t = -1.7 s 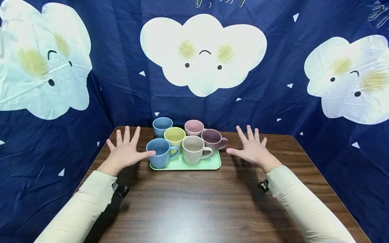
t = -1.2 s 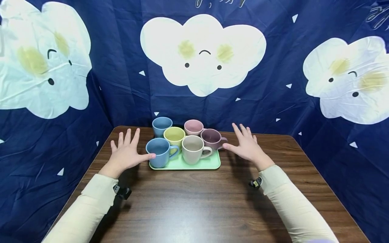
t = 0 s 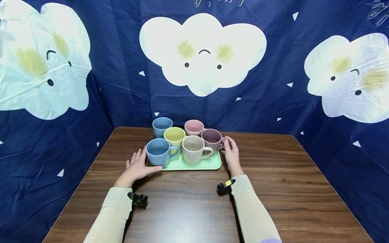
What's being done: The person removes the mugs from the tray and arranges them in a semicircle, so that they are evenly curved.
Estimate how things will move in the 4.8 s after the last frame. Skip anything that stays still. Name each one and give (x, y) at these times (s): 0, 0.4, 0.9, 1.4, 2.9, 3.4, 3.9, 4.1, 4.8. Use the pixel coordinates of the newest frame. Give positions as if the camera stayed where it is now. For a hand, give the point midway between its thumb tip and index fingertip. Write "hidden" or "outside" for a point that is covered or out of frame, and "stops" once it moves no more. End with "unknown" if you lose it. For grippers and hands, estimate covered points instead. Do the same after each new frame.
dark purple mug: (212, 140) (212, 140) (212, 140) (212, 139) (212, 139) (217, 140) (222, 142) (225, 144) (236, 156)
right hand: (221, 138) (219, 139) (219, 139) (219, 139) (218, 139) (223, 137) (229, 139) (232, 141) (244, 153)

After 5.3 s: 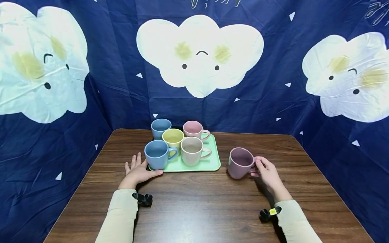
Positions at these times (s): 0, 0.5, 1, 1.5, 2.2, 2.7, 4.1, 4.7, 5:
right hand: (249, 161) (251, 163) (250, 163) (253, 154) (231, 132) (210, 134) (199, 150) (200, 148) (201, 144)

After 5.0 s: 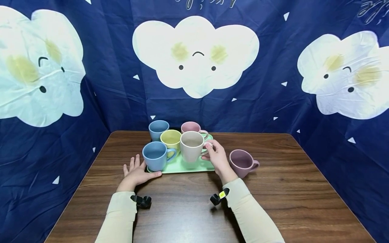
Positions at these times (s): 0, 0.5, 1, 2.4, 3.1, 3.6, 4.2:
beige mug: (192, 146) (196, 140) (212, 134) (243, 134) (248, 138) (247, 143) (245, 146)
right hand: (200, 144) (205, 137) (220, 132) (253, 133) (258, 137) (256, 144) (254, 149)

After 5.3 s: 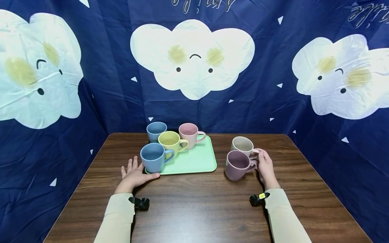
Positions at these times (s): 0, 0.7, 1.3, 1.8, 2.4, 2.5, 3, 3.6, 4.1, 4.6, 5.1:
pink mug: (188, 135) (188, 135) (188, 135) (188, 135) (188, 135) (188, 135) (188, 135) (188, 135) (189, 135) (189, 134) (194, 124)
right hand: (254, 150) (251, 154) (250, 157) (252, 155) (241, 117) (234, 114) (210, 115) (196, 124) (194, 132) (195, 131) (200, 121)

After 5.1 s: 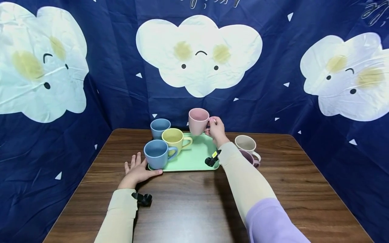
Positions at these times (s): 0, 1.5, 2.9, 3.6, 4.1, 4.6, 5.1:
pink mug: (198, 122) (237, 116) (263, 124) (264, 132) (263, 137) (260, 139) (259, 141)
right hand: (204, 119) (246, 112) (275, 120) (274, 129) (271, 135) (267, 139) (266, 140)

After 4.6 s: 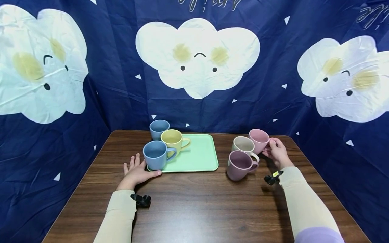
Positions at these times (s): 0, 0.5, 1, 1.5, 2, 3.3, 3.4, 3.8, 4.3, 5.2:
right hand: (266, 140) (264, 141) (266, 142) (268, 145) (268, 148) (262, 155) (262, 155) (260, 155) (259, 156) (260, 135)

